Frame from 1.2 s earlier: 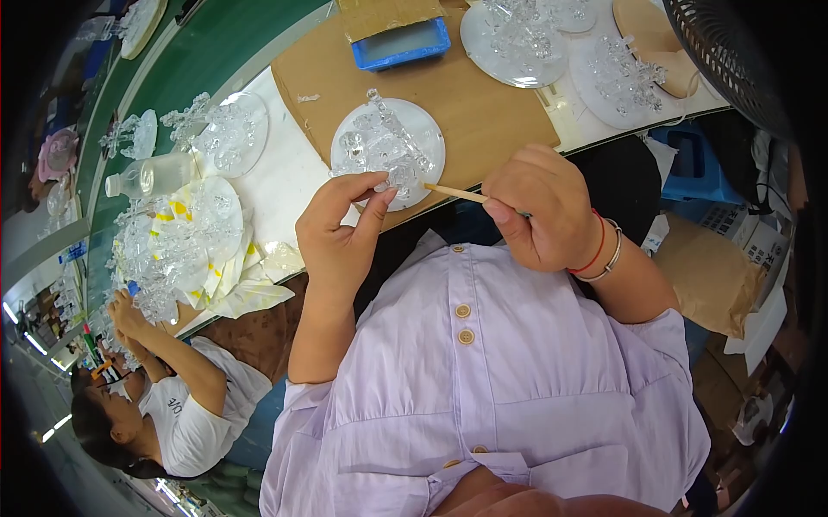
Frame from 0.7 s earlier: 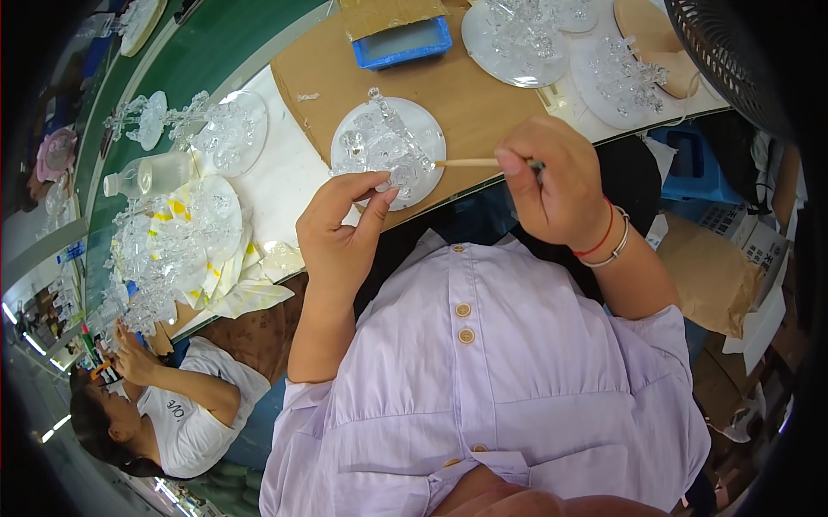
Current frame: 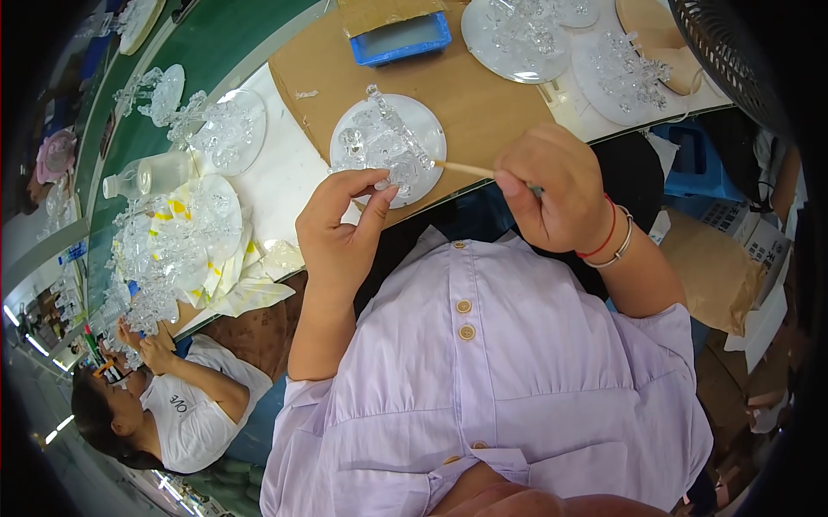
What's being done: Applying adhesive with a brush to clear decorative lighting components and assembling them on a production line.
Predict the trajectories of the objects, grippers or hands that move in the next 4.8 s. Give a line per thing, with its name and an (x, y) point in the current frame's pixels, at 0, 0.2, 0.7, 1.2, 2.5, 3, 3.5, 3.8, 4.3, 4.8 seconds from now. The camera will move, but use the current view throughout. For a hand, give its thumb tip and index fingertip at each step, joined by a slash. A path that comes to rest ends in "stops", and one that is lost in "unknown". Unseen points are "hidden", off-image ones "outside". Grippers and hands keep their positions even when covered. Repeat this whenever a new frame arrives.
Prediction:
wooden-handled glue brush: (484, 172) (483, 169) (483, 134) (568, 137) (531, 104) (482, 45) (439, 21) (429, 15) (451, 21) (527, 141)
clear ornament on round white base: (388, 146) (389, 146) (402, 143) (302, 114) outside stops
clear ornament on round white base: (228, 131) (228, 131) (228, 131) (228, 131) (234, 139) (345, 130) (379, 144) (395, 135) (395, 136) (401, 132)
left hand: (391, 189)/(381, 174) (391, 189)/(380, 174) (368, 137)/(396, 95) (203, 127)/(193, 112) (183, 123)/(181, 113) (267, 103)/(247, 87) (321, 134)/(306, 120) (344, 125)/(328, 112) (338, 146)/(324, 136) (340, 142)/(328, 128)
right hand: (503, 170)/(508, 168) (502, 163)/(507, 160) (491, 133)/(500, 129) (678, 188)/(654, 162) (614, 201)/(613, 160) (517, 43)/(517, 39) (429, 23)/(447, 15) (430, 9)/(445, 5) (470, 10)/(483, 9) (590, 188)/(594, 158)

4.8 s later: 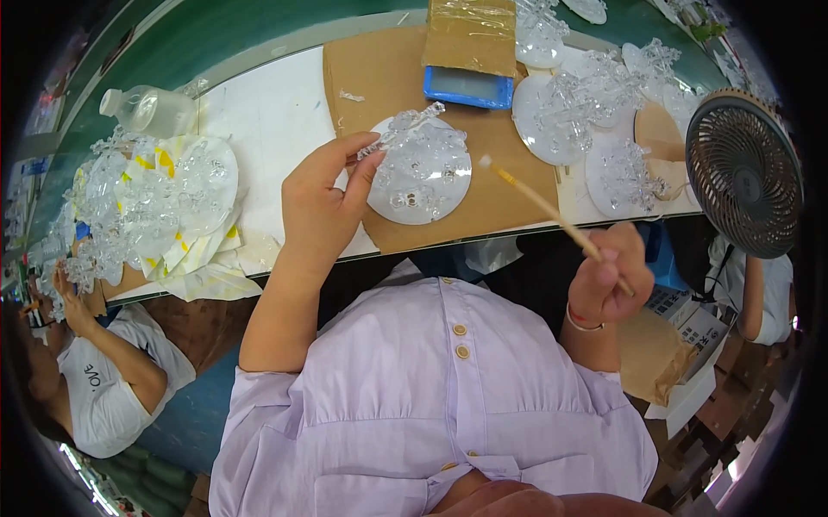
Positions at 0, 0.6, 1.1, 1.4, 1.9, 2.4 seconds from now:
wooden-handled glue brush: (556, 217) (480, 220) (485, 193) (478, 186) (451, 196) (420, 202)
right hand: (597, 266)/(602, 244) (493, 251)/(505, 241) (499, 206)/(511, 202) (510, 189)/(513, 182) (466, 214)/(475, 198) (434, 244)/(439, 229)

